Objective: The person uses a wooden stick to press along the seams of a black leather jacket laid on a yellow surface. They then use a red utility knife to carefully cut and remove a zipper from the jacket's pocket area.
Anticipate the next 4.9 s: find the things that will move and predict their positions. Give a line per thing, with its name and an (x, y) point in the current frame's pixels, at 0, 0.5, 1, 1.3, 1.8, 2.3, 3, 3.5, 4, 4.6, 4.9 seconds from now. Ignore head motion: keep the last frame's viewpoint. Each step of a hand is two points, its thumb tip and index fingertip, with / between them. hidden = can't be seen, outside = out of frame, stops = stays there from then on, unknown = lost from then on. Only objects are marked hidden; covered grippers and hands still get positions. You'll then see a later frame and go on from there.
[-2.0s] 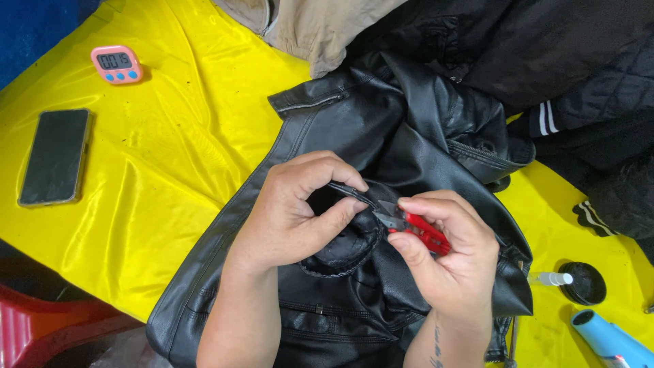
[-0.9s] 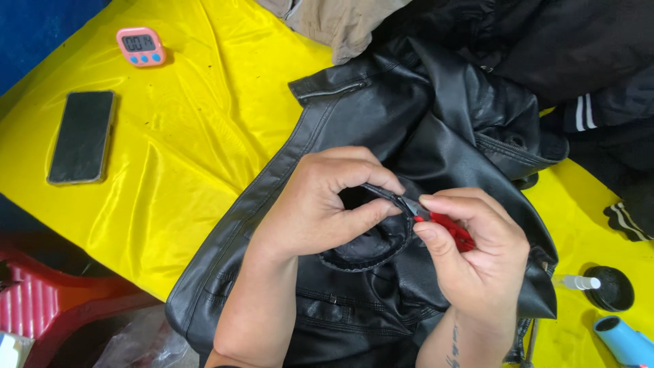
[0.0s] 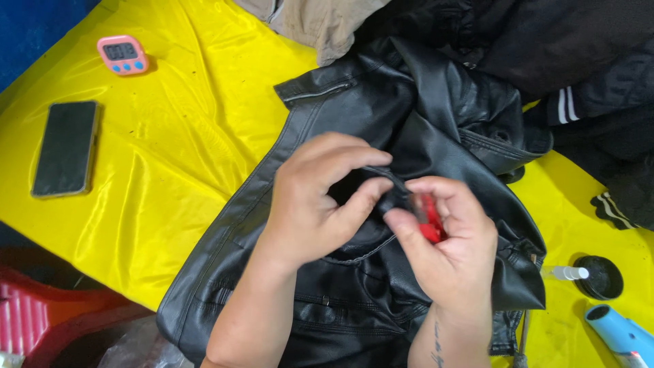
black leather jacket: (373, 215) (390, 212) (372, 219) (363, 220) (360, 218) (356, 216) (356, 218) (351, 217) (352, 218) (355, 218) (355, 209)
red thread snips: (428, 217) (498, 214) (453, 234) (470, 229) (405, 234) (399, 229) (403, 230) (402, 232) (401, 231) (415, 226) (418, 233)
left hand: (388, 177)/(389, 162) (377, 217)/(409, 183) (354, 249)/(346, 250) (354, 240)/(360, 231) (311, 210)/(315, 212) (319, 210)/(321, 210) (325, 212)/(326, 212) (328, 212)/(331, 213) (332, 211)/(332, 211) (343, 215)/(343, 214) (370, 213)/(371, 214)
right hand: (393, 212)/(411, 190) (463, 189)/(451, 184) (412, 225)/(413, 216) (483, 249)/(474, 186) (374, 246)/(389, 210) (373, 237)/(386, 206) (377, 237)/(386, 208) (374, 241)/(390, 205) (381, 238)/(390, 212) (393, 237)/(412, 200) (367, 230)/(386, 199)

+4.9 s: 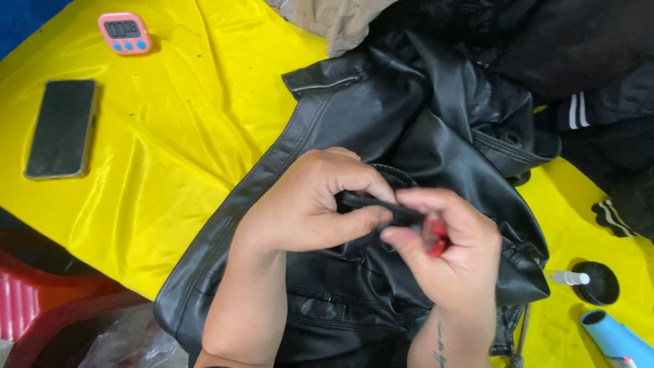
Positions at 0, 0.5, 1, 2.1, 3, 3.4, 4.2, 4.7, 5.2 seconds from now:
black leather jacket: (373, 206) (381, 220) (384, 218) (378, 217) (378, 218) (389, 231) (389, 221) (383, 217) (381, 215)
red thread snips: (435, 234) (482, 234) (465, 228) (432, 234) (441, 234) (463, 306) (471, 228) (444, 234) (437, 234)
left hand: (392, 213)/(392, 213) (377, 260)/(345, 237) (374, 218)/(373, 215) (372, 228)/(363, 225) (375, 228)/(370, 224) (380, 263)/(384, 242) (389, 235)/(355, 221) (380, 225)/(377, 223) (379, 221)/(377, 222)
right hand: (381, 229)/(403, 198) (430, 214)/(444, 217) (444, 238)/(456, 195) (402, 240)/(416, 219) (410, 247)/(428, 211) (403, 302)/(423, 277) (455, 250)/(471, 195) (412, 236)/(432, 210) (404, 231)/(417, 211)

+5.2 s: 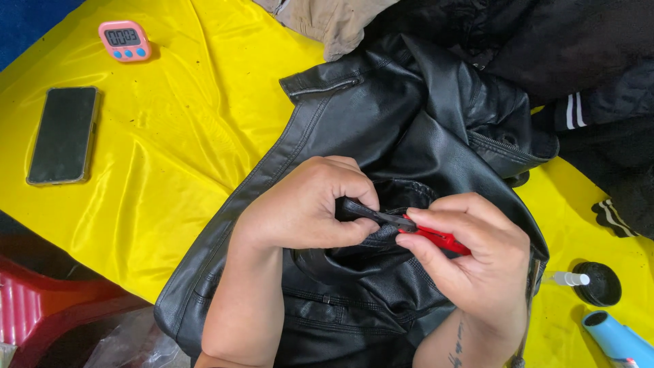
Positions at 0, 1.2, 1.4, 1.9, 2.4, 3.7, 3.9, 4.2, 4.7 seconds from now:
black leather jacket: (374, 216) (374, 213) (373, 213) (382, 222) (377, 238) (359, 185) (357, 185) (356, 184) (364, 191)
red thread snips: (429, 234) (429, 226) (440, 229) (445, 244) (433, 227) (331, 260) stops
left hand: (372, 222)/(370, 223) (381, 221)/(371, 219) (378, 221)/(374, 220) (371, 246)/(368, 241) (336, 248)/(343, 263) (144, 56)/(124, 12) (146, 54)/(134, 17) (146, 51)/(134, 20) (145, 40)/outside
right hand: (398, 232)/(410, 211) (400, 229)/(414, 205) (409, 236)/(427, 208) (418, 252)/(424, 225) (393, 225)/(393, 217) (316, 251)/(316, 255) (314, 250)/(314, 255) (312, 250)/(313, 254) (307, 263)/(316, 251)

